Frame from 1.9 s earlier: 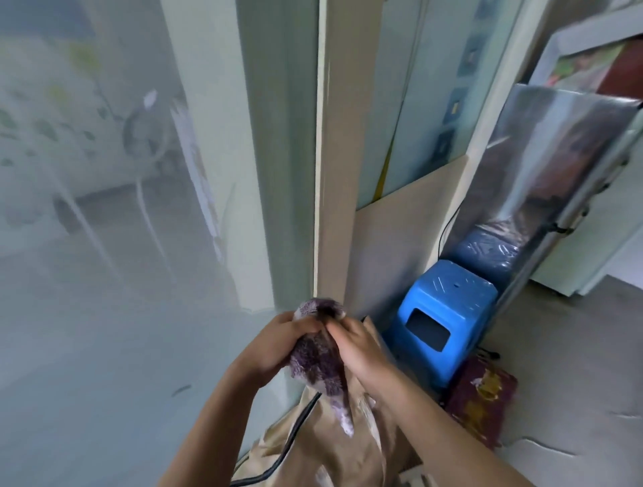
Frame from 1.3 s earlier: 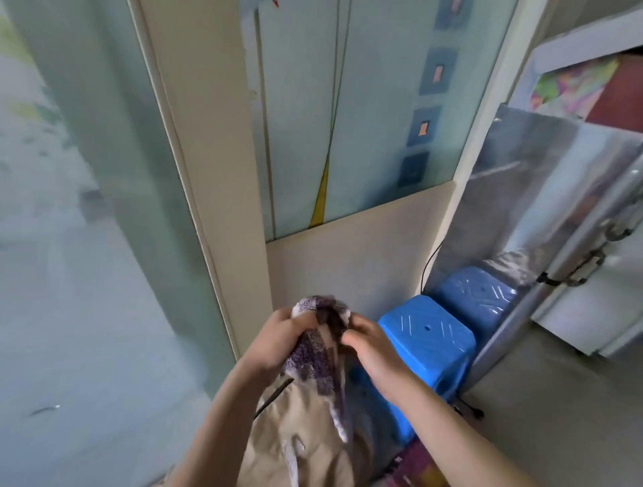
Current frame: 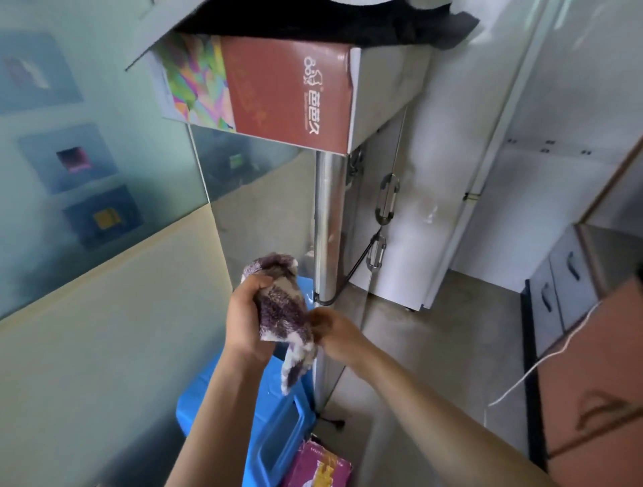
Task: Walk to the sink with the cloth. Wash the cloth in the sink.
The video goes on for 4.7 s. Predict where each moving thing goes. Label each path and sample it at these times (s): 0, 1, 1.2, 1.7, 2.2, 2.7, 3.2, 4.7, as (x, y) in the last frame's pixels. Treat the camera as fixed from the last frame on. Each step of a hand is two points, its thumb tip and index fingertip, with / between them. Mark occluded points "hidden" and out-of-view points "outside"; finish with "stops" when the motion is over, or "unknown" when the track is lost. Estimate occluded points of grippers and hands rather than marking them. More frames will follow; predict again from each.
purple and white checkered cloth: (281, 309) (501, 239) (555, 240) outside outside outside outside outside
left hand: (275, 281)/(292, 266) (506, 214)/(517, 211) (565, 212)/(577, 209) outside outside outside outside outside
right hand: (299, 331)/(298, 334) (510, 259)/(504, 253) (559, 263)/(562, 254) outside outside outside outside outside

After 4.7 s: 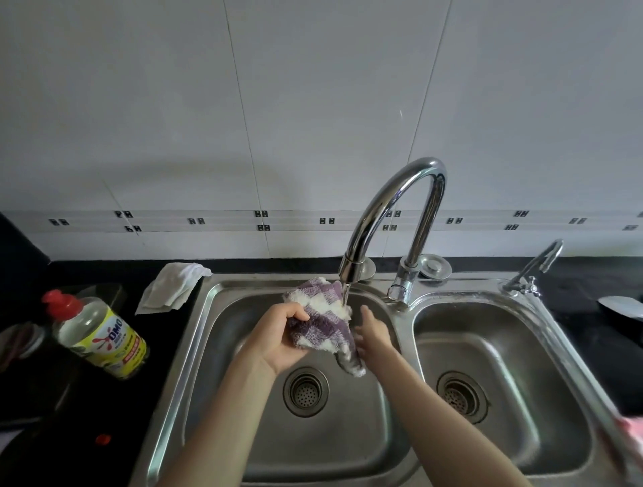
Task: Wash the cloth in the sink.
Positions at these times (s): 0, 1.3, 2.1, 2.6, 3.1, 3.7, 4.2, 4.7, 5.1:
purple and white checkered cloth: (323, 319) (319, 336) (347, 338) (322, 323) (341, 343) (331, 328) (330, 330) (332, 345) (338, 331)
left hand: (310, 322)/(323, 305) (311, 306)/(333, 317) (339, 303)/(339, 300) (313, 294)/(349, 306) (327, 308)/(344, 312) (310, 301)/(329, 313) (307, 342)/(316, 329) (339, 306)/(337, 304) (305, 291)/(318, 298)
right hand: (359, 308)/(353, 326) (317, 301)/(318, 308) (348, 319)/(331, 330) (337, 307)/(329, 305) (332, 295)/(332, 320) (354, 304)/(347, 294) (338, 319)/(337, 298) (334, 315)/(322, 305) (342, 306)/(338, 291)

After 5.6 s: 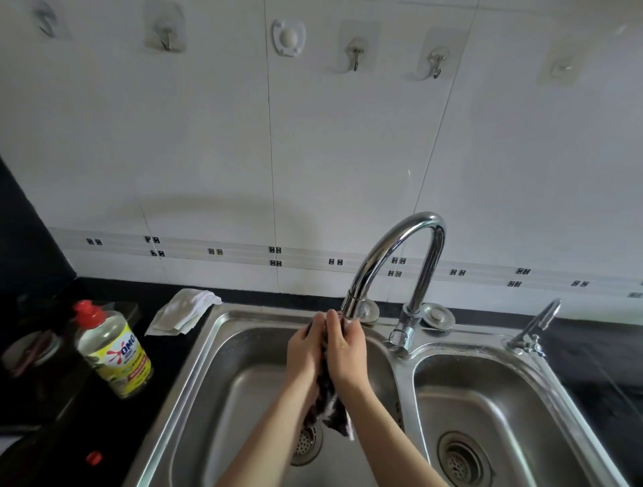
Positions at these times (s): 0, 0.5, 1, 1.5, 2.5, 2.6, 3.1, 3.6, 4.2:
purple and white checkered cloth: (325, 387) (328, 393) (334, 376) (326, 379) (341, 405) (343, 399) (344, 362) (351, 379) (337, 391)
left hand: (321, 316)/(337, 334) (323, 319)/(335, 338) (354, 348)/(346, 341) (330, 321)/(337, 328) (340, 339)/(363, 356) (356, 346)/(362, 359) (314, 397)/(319, 396) (357, 362)/(359, 342) (329, 324)/(345, 340)
right hand: (331, 311)/(329, 335) (336, 320)/(328, 333) (364, 307)/(353, 320) (340, 324)/(328, 331) (349, 321)/(343, 336) (352, 316)/(341, 331) (377, 305)/(369, 305) (369, 347)/(335, 361) (341, 333)/(341, 349)

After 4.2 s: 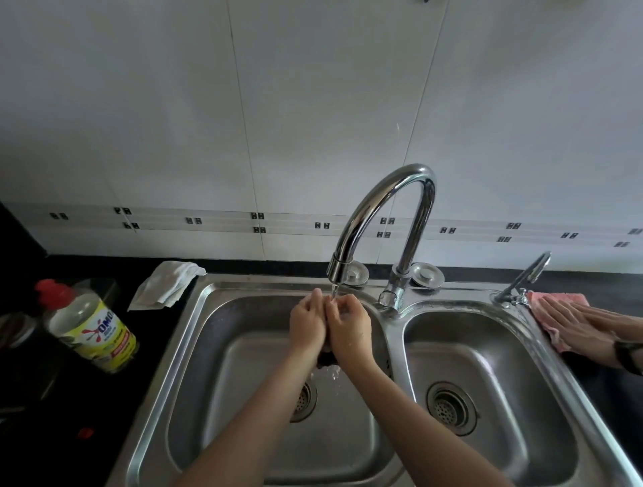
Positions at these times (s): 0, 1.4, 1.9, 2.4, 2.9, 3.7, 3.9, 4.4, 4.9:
purple and white checkered cloth: (327, 353) (326, 337) (329, 364) (332, 346) (332, 324) (320, 328) (324, 328) (324, 324) (335, 326)
left hand: (316, 289)/(334, 304) (325, 325)/(324, 322) (321, 280)/(338, 302) (334, 336)/(335, 343) (308, 341)/(325, 338) (320, 307)/(329, 326) (323, 307)/(339, 320) (299, 313)/(300, 319) (332, 306)/(338, 306)
right hand: (329, 297)/(330, 313) (341, 283)/(334, 285) (335, 291)/(327, 307) (362, 288)/(337, 295) (379, 274)/(344, 277) (317, 302)/(320, 316) (334, 299)/(332, 307) (358, 307)/(358, 309) (367, 320)/(362, 321)

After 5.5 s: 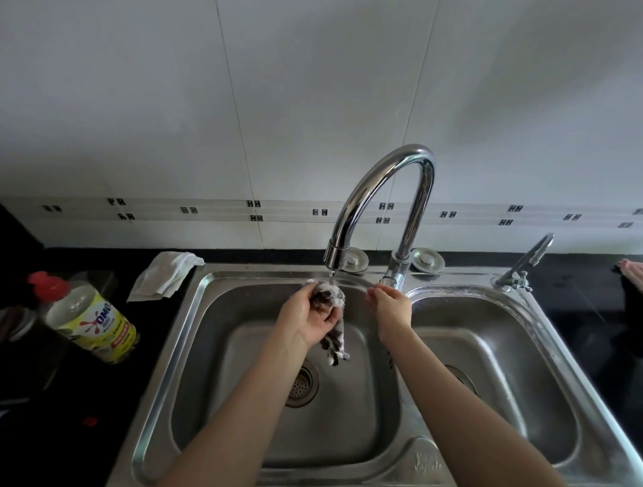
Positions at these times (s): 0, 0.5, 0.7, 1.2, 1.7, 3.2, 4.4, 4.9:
purple and white checkered cloth: (331, 315) (331, 340) (334, 359) (321, 346) (302, 343) (316, 326) (330, 325) (324, 334)
left hand: (321, 282)/(329, 287) (340, 306)/(348, 313) (334, 318)/(343, 323) (294, 299)/(295, 308) (276, 272)/(277, 273) (295, 292)/(341, 323) (354, 334)/(351, 342) (323, 350)/(323, 349)
right hand: (374, 293)/(371, 287) (326, 277)/(322, 277) (311, 291)/(320, 316) (315, 324)/(325, 323) (298, 317)/(296, 285) (343, 275)/(320, 294) (322, 289)/(325, 298) (308, 314)/(320, 312)

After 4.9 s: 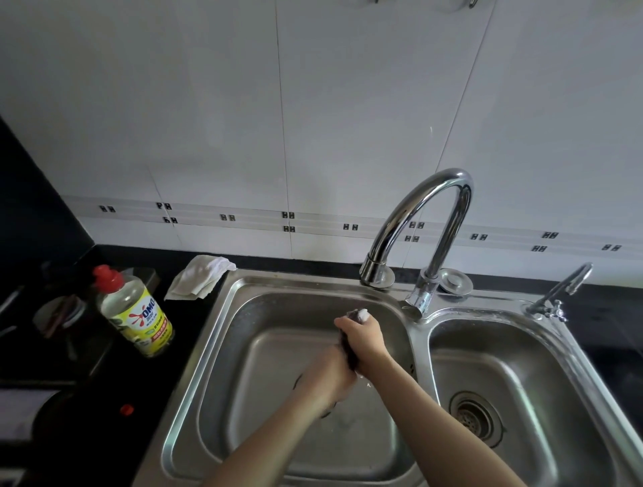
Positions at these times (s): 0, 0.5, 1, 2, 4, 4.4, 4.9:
purple and white checkered cloth: (351, 346) (350, 351) (327, 364) (350, 338) (348, 383) (346, 384) (329, 366)
left hand: (349, 362)/(349, 361) (347, 373)/(346, 365) (355, 342)/(353, 367) unknown
right hand: (337, 325)/(348, 324) (345, 329)/(350, 335) (337, 300)/(310, 337) (355, 291)/(352, 290) (354, 363)/(354, 370) (350, 358)/(347, 372) (339, 341)/(339, 330)

